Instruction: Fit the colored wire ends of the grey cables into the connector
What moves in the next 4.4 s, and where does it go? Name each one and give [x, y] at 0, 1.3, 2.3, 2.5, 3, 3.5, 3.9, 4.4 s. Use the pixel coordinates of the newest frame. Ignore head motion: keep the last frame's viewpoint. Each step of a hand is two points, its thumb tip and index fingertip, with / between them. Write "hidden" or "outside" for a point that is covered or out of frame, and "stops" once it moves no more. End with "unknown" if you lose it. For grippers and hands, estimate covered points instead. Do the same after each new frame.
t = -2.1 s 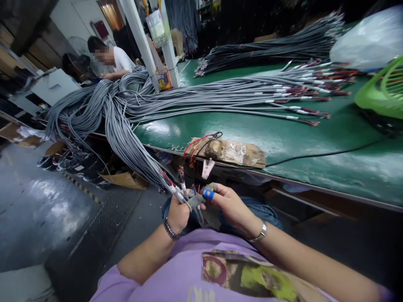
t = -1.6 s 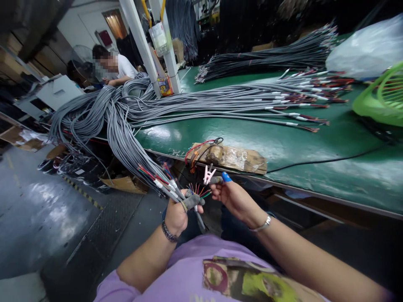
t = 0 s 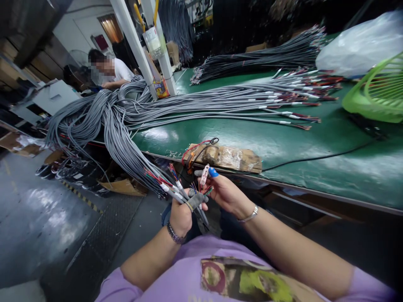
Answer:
left hand: [202, 193]/[203, 201] [196, 193]/[198, 199] [204, 190]/[202, 199] [204, 193]/[202, 200] [201, 197]/[198, 204] [195, 192]/[198, 197] [201, 194]/[203, 200] [199, 199]/[201, 208]
right hand: [209, 169]/[200, 175] [207, 170]/[202, 176] [209, 168]/[202, 172] [209, 168]/[203, 172] [210, 169]/[203, 176] [207, 169]/[204, 174] [208, 169]/[203, 173] [201, 193]/[199, 193]

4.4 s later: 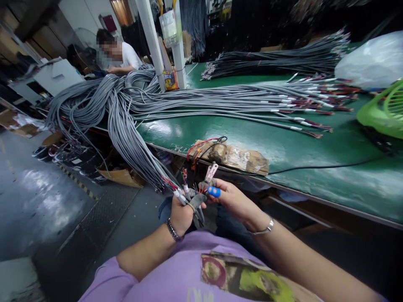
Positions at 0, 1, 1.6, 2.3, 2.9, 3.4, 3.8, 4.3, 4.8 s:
left hand: [203, 195]/[203, 204] [200, 190]/[200, 196] [207, 186]/[208, 193] [208, 199]/[206, 206] [200, 195]/[199, 203] [209, 188]/[207, 195] [212, 185]/[211, 195] [206, 193]/[205, 201] [209, 202]/[206, 207]
right hand: [207, 189]/[204, 189] [221, 170]/[212, 181] [219, 162]/[205, 172] [208, 196]/[209, 197] [206, 199]/[209, 201] [213, 171]/[208, 179] [218, 161]/[208, 175] [223, 187]/[210, 190] [206, 197]/[210, 201]

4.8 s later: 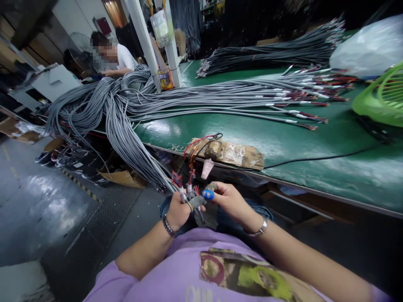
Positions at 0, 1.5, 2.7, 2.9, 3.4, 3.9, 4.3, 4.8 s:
left hand: [205, 198]/[203, 203] [207, 184]/[206, 193] [206, 182]/[204, 191] [204, 185]/[201, 192] [205, 197]/[204, 203] [197, 189]/[197, 195] [202, 182]/[202, 189] [205, 183]/[203, 190]
right hand: [202, 193]/[207, 197] [215, 159]/[204, 168] [212, 159]/[203, 165] [217, 164]/[204, 173] [203, 191]/[203, 193] [208, 183]/[207, 189] [213, 157]/[203, 166] [212, 159]/[203, 166]

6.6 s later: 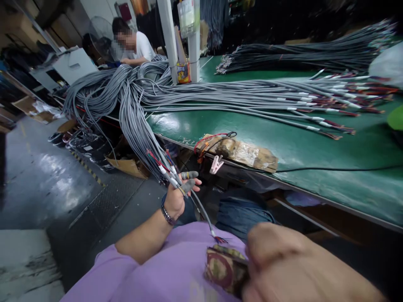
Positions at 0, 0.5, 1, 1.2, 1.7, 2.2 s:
bunch of grey cables with colored wire ends: [162, 164] [156, 167] [166, 171] [166, 172] [168, 176] [168, 175]
left hand: [194, 181]/[196, 176] [195, 184]/[195, 178] [201, 189]/[201, 184] [208, 198]/[207, 194] [205, 207]/[208, 192] [200, 213]/[202, 192]

